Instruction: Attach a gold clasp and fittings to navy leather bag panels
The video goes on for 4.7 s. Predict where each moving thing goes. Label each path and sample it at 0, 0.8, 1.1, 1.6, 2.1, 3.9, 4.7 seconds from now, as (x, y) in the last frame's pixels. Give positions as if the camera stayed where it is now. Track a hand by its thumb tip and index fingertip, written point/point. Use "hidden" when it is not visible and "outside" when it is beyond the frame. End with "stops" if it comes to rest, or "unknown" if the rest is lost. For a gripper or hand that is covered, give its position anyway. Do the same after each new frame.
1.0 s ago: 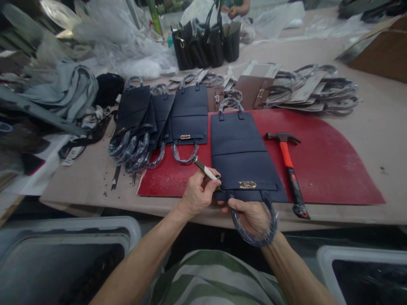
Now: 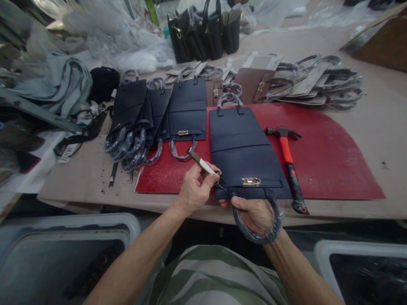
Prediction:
claw hammer with orange and black handle: (289, 161) (289, 161) (289, 161) (289, 161) (292, 162) (312, 175) (312, 175)
silver pronged punch tool: (203, 164) (210, 157) (214, 165) (215, 172) (222, 170) stops
left hand: (217, 174)/(216, 170) (218, 169)/(219, 166) (220, 174)/(220, 171) (221, 179)/(223, 176) (224, 180)/(226, 178) (225, 180)/(226, 177) (237, 175)/(237, 171)
right hand: (232, 198)/(226, 194) (228, 189)/(225, 184) (232, 199)/(226, 193) (252, 231)/(248, 234) (288, 169)/(291, 173) (271, 178)/(276, 178) (264, 189)/(267, 184)

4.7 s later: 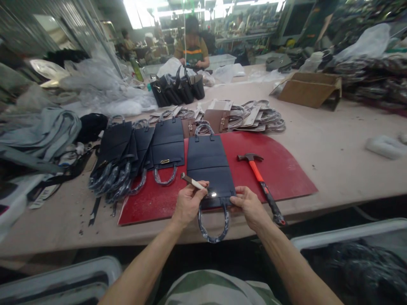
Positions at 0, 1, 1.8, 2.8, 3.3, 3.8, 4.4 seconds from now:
silver pronged punch tool: (195, 184) (203, 178) (207, 178) (211, 180) (217, 185) (221, 186) (222, 186)
left hand: (206, 188)/(207, 185) (215, 184)/(215, 182) (217, 185)/(219, 184) (218, 190)/(221, 187) (222, 194)/(225, 191) stops
right hand: (229, 197)/(233, 193) (221, 196)/(220, 197) (222, 204)/(223, 204) (222, 204)/(224, 207) (233, 212)/(234, 220) (264, 195)/(265, 191) (248, 178)/(250, 179)

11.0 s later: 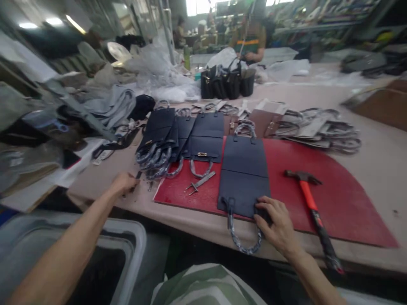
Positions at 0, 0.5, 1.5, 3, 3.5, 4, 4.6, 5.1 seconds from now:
dark flat steel punch: (135, 180) (161, 183) (233, 195) (237, 202) (237, 202) (238, 201) (242, 202) (244, 199)

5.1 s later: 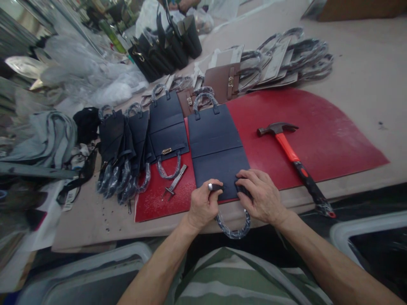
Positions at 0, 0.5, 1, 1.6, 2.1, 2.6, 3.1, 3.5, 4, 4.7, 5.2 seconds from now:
claw hammer with orange and black handle: (296, 162) (290, 153) (298, 173) (346, 189) (292, 185) (289, 167) (276, 158) (282, 168) stops
dark flat steel punch: (214, 187) (216, 184) (219, 183) (221, 183) (220, 186) (220, 184) (214, 191) (212, 192) (211, 192) (217, 192) (221, 187)
right hand: (240, 192)/(236, 186) (277, 169)/(280, 160) (278, 162)/(286, 166) (302, 218)/(306, 222) (291, 201)/(312, 220) (282, 180)/(300, 194) (255, 170)/(261, 154) (237, 189)/(235, 169) stops

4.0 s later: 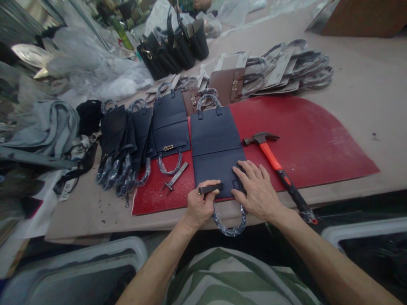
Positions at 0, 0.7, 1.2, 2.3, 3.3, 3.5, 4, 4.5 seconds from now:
claw hammer with orange and black handle: (279, 169) (279, 169) (279, 169) hidden (326, 190) (288, 189) (287, 171) (287, 171)
dark flat steel punch: (210, 189) (216, 189) (221, 185) (224, 182) (224, 180) (226, 184) (225, 182) (156, 183)
left hand: (215, 189)/(217, 185) (220, 189)/(222, 185) (223, 187)/(226, 184) (224, 187)/(228, 183) (225, 186)/(228, 184) (225, 186)/(228, 184) (229, 188)/(230, 184) (163, 182)/(163, 179)

